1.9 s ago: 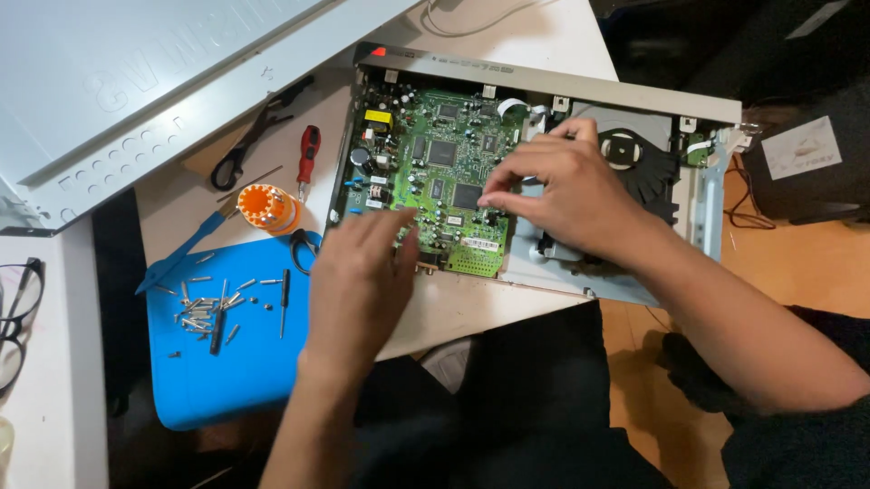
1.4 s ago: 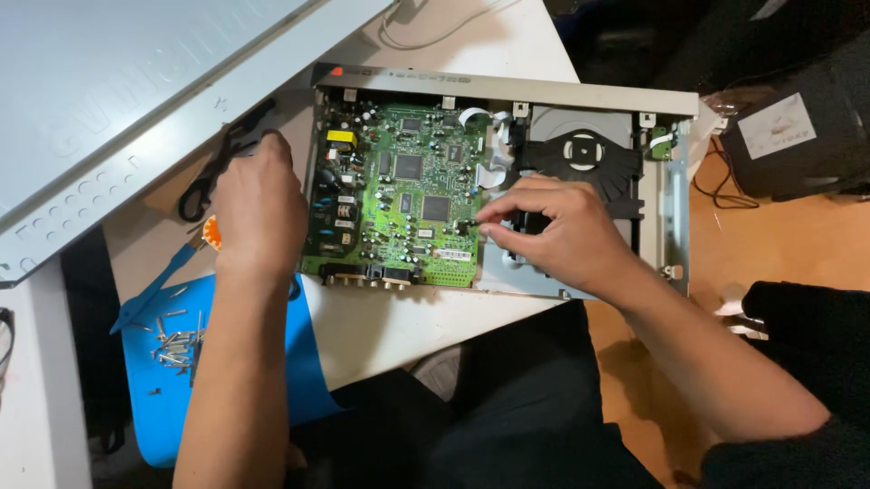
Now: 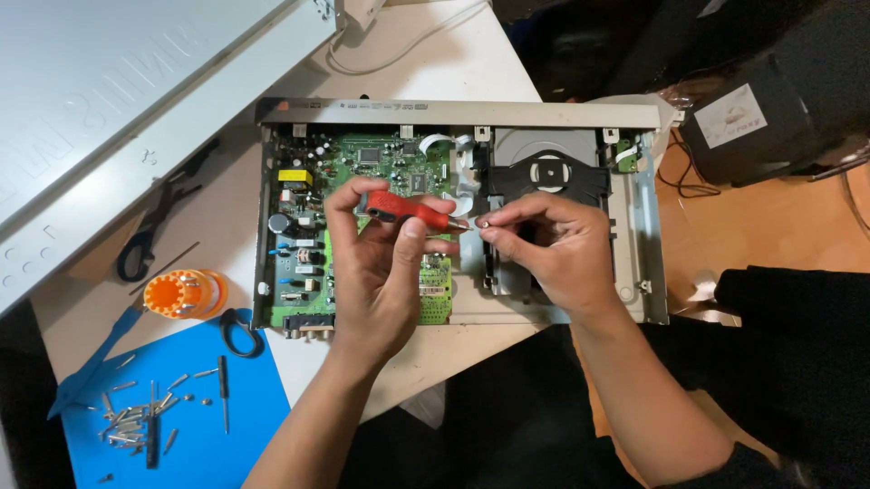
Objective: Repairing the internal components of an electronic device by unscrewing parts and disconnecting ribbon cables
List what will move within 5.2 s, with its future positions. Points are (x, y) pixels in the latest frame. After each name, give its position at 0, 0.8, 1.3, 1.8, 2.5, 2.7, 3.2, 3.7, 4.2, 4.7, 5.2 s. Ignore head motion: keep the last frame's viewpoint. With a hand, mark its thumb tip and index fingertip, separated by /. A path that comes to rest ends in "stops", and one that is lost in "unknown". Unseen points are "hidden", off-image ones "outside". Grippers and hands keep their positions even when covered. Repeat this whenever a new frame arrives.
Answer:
red-handled screwdriver: (415, 212) (420, 209) (412, 215) (420, 203) (442, 84) (425, 91) (432, 107) (449, 124) (454, 128) (450, 126) (462, 133)
left hand: (412, 222)/(383, 183) (424, 221)/(407, 185) (465, 237)/(395, 191) (464, 227)/(406, 180) (470, 108)/(455, 81) (453, 113)/(438, 92) (455, 127)/(442, 109) (463, 140)/(454, 126) (465, 147)/(459, 126) (463, 145)/(455, 127) (469, 151)/(468, 130)
right hand: (479, 233)/(491, 218) (478, 228)/(482, 222) (469, 237)/(481, 240) (470, 224)/(466, 220) (489, 137)/(491, 123) (470, 142)/(470, 133) (489, 156)/(479, 141) (505, 136)/(495, 134) (506, 142)/(494, 140) (517, 139)/(493, 144) (515, 139)/(497, 144)

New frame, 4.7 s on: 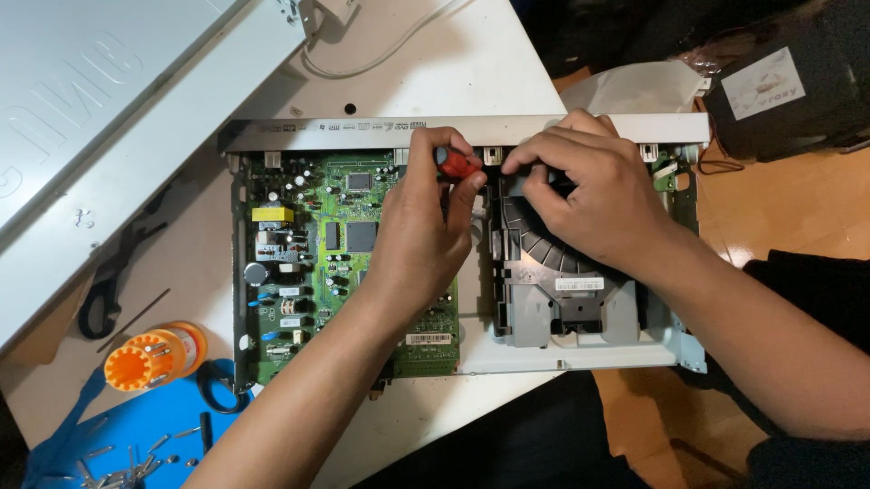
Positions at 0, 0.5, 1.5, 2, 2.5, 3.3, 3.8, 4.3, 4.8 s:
red-handled screwdriver: (458, 164) (473, 174) (466, 169) (466, 158) (485, 162) (480, 159) (483, 161) hidden hidden
left hand: (473, 178)/(463, 159) (481, 187)/(479, 164) (487, 177)/(478, 148) (474, 165)/(477, 115) (478, 178)/(477, 153) (473, 173)/(471, 147) (476, 175)/(468, 146) (490, 179)/(508, 158) (505, 201)/(535, 179)
right hand: (538, 167)/(509, 174) (536, 166)/(514, 172) (537, 192)/(521, 190) (530, 227)/(521, 191) (534, 214)/(522, 187) (538, 209)/(523, 187) (538, 209)/(524, 187) (544, 201)/(529, 182) (517, 197)/(513, 188)

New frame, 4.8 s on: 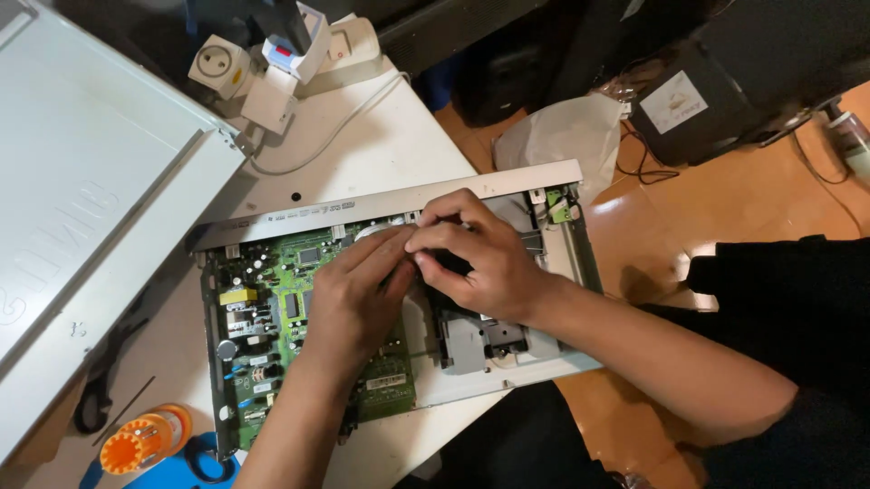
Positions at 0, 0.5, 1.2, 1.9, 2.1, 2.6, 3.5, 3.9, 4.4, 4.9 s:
red-handled screwdriver: hidden hidden (406, 240) (405, 235) (406, 233) (417, 235) (400, 322) (393, 356) stops
left hand: (412, 253)/(428, 233) (430, 253)/(411, 227) (410, 247)/(417, 217) (411, 252)/(415, 219) (412, 244)/(408, 216) (423, 244)/(418, 229) (408, 303)/(446, 266) (409, 359)/(446, 341) (404, 359)/(437, 344) (401, 364)/(432, 344)
right hand: (414, 250)/(406, 244) (421, 240)/(421, 237) (414, 234)/(401, 231) (404, 236)/(411, 225) (411, 227)/(414, 221) (439, 205)/(418, 210) (589, 241)/(587, 234) (572, 262)/(592, 259) (574, 254)/(588, 254) (576, 258)/(598, 265)

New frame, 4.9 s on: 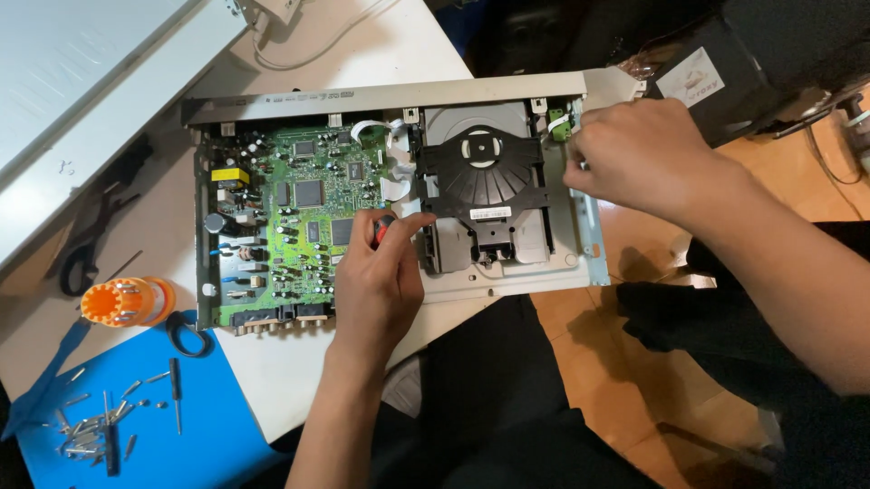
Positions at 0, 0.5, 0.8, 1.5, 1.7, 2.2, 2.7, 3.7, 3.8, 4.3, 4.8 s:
red-handled screwdriver: (383, 228) (384, 229) (384, 232) hidden hidden hidden hidden hidden (403, 304) (312, 335) (236, 361)
small metal screw: hidden hidden hidden (479, 244) (474, 254) (478, 256) (472, 257) (477, 266) (467, 287) hidden hidden
left hand: (395, 242)/(428, 221) (396, 238)/(429, 223) (396, 239)/(432, 226) (465, 258)/(469, 247) (471, 261)/(472, 253) (465, 258)/(471, 261) (459, 259)/(462, 263) (460, 276)/(460, 272) (403, 298)/(417, 266) (267, 350)/(270, 336) (233, 406)/(233, 372)
right hand: (580, 170)/(601, 180) (577, 178)/(590, 175) (578, 180)/(595, 171) (483, 250)/(490, 232) (475, 267)/(491, 250) (476, 261)/(485, 249) (472, 256)/(477, 246) (476, 273)/(482, 260) (469, 288)/(481, 278) (385, 346)/(394, 334) (261, 394)/(251, 398)

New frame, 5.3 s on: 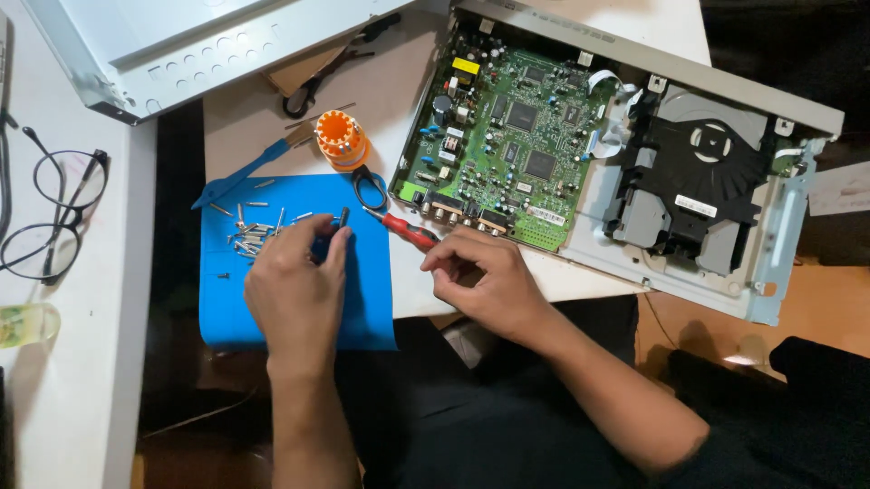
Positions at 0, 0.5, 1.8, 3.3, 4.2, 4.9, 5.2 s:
thin black precision screwdriver: (341, 228) (392, 242) (519, 242) (645, 187) (673, 228) (657, 224) (646, 205)
small metal screw: hidden (490, 264) (565, 245) (674, 202) (691, 230) hidden hidden
left hand: (340, 227)/(329, 218) (389, 242)/(389, 225) (536, 249)/(512, 231) (666, 189)/(651, 173) (697, 232)/(726, 213) (687, 221)/(692, 217) (654, 212)/(645, 212)
right hand: (434, 274)/(428, 271) (496, 262)/(490, 254) (563, 245)/(577, 241) (678, 200)/(683, 197) (688, 234)/(688, 221) (699, 232)/(696, 220) (690, 224)/(706, 213)

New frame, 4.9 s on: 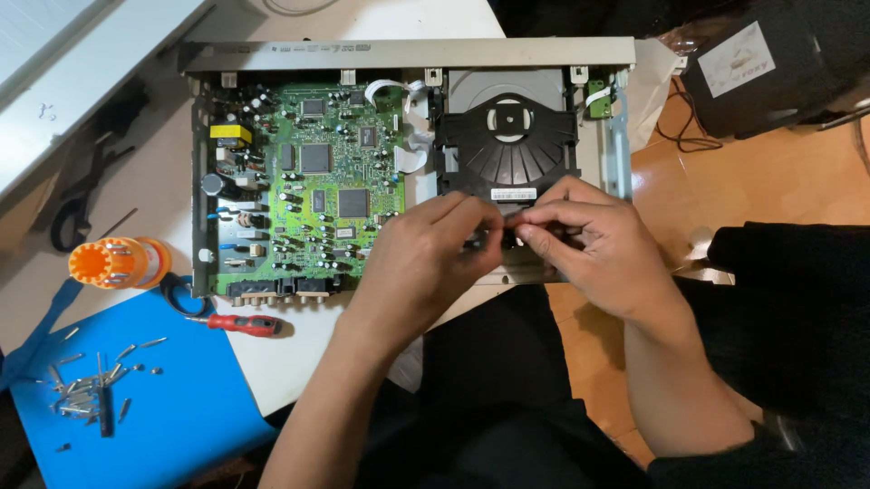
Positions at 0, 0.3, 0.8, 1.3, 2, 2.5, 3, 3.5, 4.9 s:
thin black precision screwdriver: (476, 239) (472, 211) (472, 218) (471, 225) (446, 243) (452, 253) (443, 255) (445, 256) hidden
left hand: (496, 231)/(491, 232) (473, 224)/(464, 226) (469, 233)/(476, 240) (483, 222)/(484, 217) (456, 244)/(458, 233) (465, 246)/(470, 241) (455, 246)/(464, 241) (459, 247)/(466, 243) (429, 244)/(449, 219)
right hand: (522, 230)/(515, 218) (512, 223)/(518, 212) (509, 231)/(515, 213) (511, 228)/(512, 215) (556, 216)/(561, 200) (586, 143)/(589, 112) (592, 162)/(595, 159) (544, 225)/(544, 226) (550, 254)/(552, 234)

